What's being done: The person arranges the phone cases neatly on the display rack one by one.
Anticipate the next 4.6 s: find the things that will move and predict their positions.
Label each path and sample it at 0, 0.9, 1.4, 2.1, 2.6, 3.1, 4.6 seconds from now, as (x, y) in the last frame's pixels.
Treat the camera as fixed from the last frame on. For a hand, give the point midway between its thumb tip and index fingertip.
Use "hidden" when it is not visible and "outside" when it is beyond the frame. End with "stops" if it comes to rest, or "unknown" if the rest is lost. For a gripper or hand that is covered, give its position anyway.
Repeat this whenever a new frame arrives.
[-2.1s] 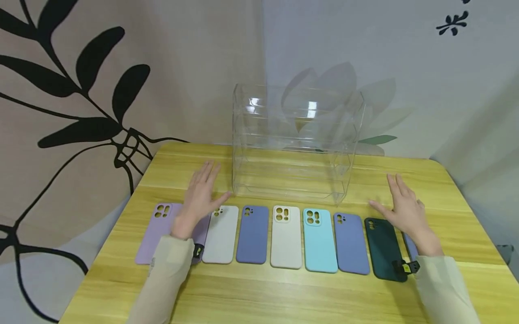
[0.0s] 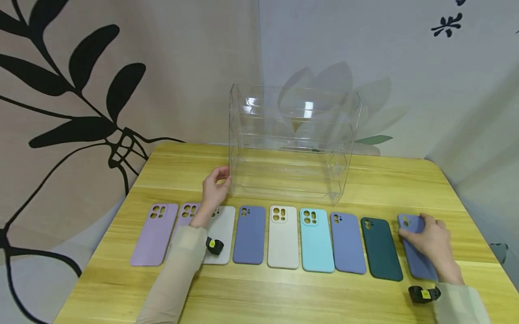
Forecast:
periwinkle blue phone case: (418, 248) (397, 214) (378, 197) (344, 172) (321, 162) (294, 147) (255, 109)
right hand: (406, 222) (387, 190) (370, 173) (335, 150) (313, 139) (286, 124) (251, 90)

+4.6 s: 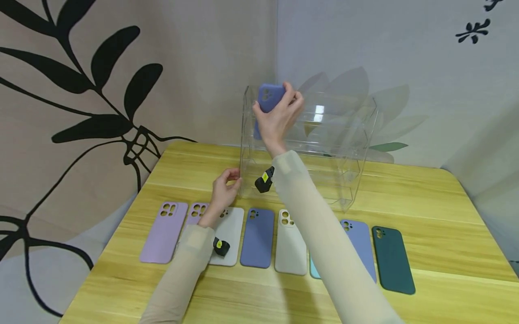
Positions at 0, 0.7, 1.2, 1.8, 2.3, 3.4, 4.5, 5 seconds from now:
right hand: (265, 93) (262, 96) (261, 96) (267, 99) (277, 112) (304, 151) (351, 201) (372, 220)

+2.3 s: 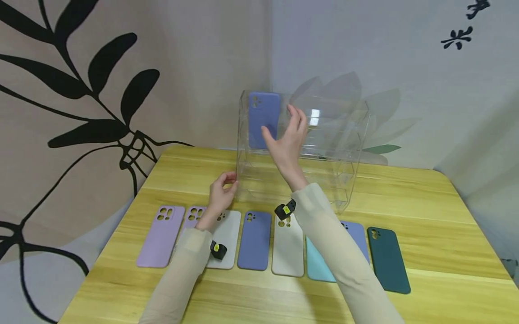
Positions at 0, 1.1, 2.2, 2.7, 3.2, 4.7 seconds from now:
dark green phone case: (388, 260) (388, 260) (388, 260) (388, 260) (388, 260) (394, 249)
right hand: (271, 116) (298, 154) (345, 202) (366, 221) (375, 231) (381, 227)

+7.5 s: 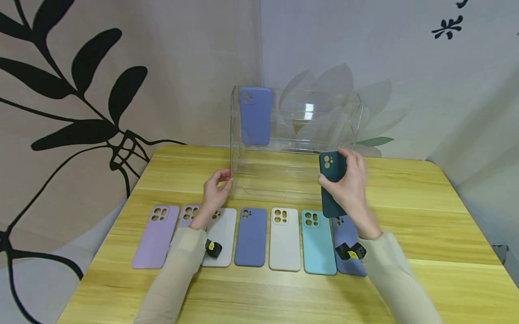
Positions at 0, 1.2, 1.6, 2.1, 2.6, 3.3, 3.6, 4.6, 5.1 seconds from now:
dark green phone case: (335, 184) (309, 122) (304, 106) (296, 110) (294, 114) (293, 118) stops
right hand: (325, 162) (306, 97) (301, 83) (294, 89) (292, 93) (288, 97) (288, 97) (303, 119) (308, 138)

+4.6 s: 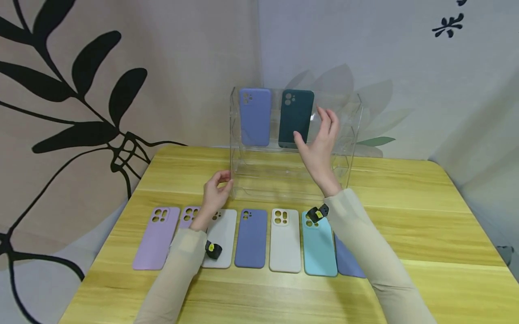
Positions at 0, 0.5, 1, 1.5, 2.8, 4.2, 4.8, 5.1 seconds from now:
periwinkle blue phone case: (346, 255) (346, 255) (346, 255) (346, 255) (346, 255) (352, 245) (352, 243) (354, 234)
right hand: (302, 120) (307, 139) (315, 158) (322, 178) (340, 211) (337, 223) (337, 221) (341, 211)

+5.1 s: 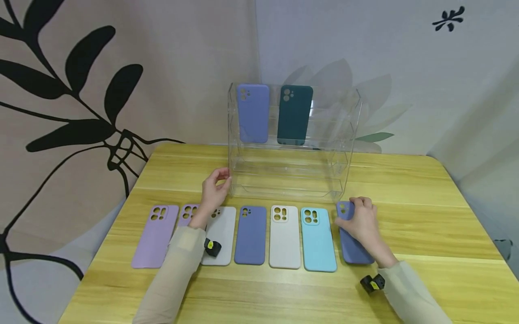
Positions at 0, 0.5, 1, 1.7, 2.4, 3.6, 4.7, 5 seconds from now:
periwinkle blue phone case: (354, 233) (355, 221) (353, 203) (350, 177) (340, 151) (337, 95) (331, 110) (332, 111)
right hand: (340, 208) (342, 196) (342, 180) (339, 154) (333, 128) (336, 69) (327, 89) (329, 89)

